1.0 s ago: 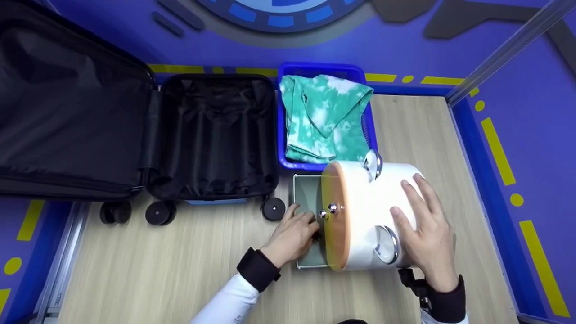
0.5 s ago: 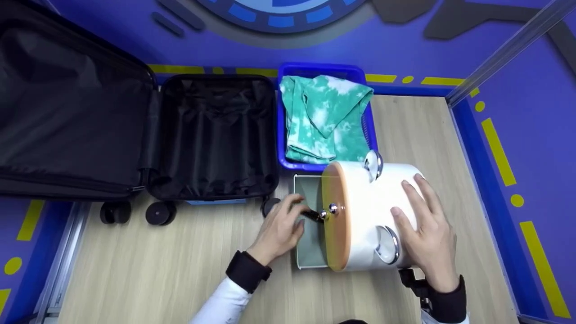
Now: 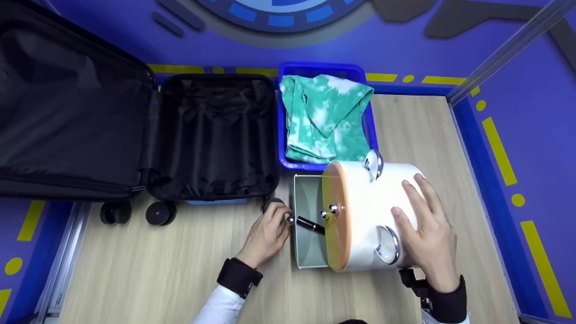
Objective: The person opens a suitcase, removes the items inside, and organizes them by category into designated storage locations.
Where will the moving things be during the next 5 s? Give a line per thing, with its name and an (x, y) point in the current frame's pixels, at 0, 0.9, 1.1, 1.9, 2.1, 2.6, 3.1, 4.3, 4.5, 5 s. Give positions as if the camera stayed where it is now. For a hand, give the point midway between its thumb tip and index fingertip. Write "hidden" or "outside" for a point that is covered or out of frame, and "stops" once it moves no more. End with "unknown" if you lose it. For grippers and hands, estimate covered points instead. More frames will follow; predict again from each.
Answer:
white cosmetic organizer with orange lid: (372, 216) (372, 216) (372, 216) (372, 216) (372, 216) (372, 216) (373, 217) (433, 199) (434, 197) (433, 182)
translucent green organizer drawer: (310, 221) (315, 221) (318, 221) (321, 221) (323, 222) hidden hidden hidden hidden hidden
left hand: (294, 220) (305, 223) (311, 223) (319, 222) (321, 222) (320, 211) (340, 186) (392, 201) (394, 202) (350, 212)

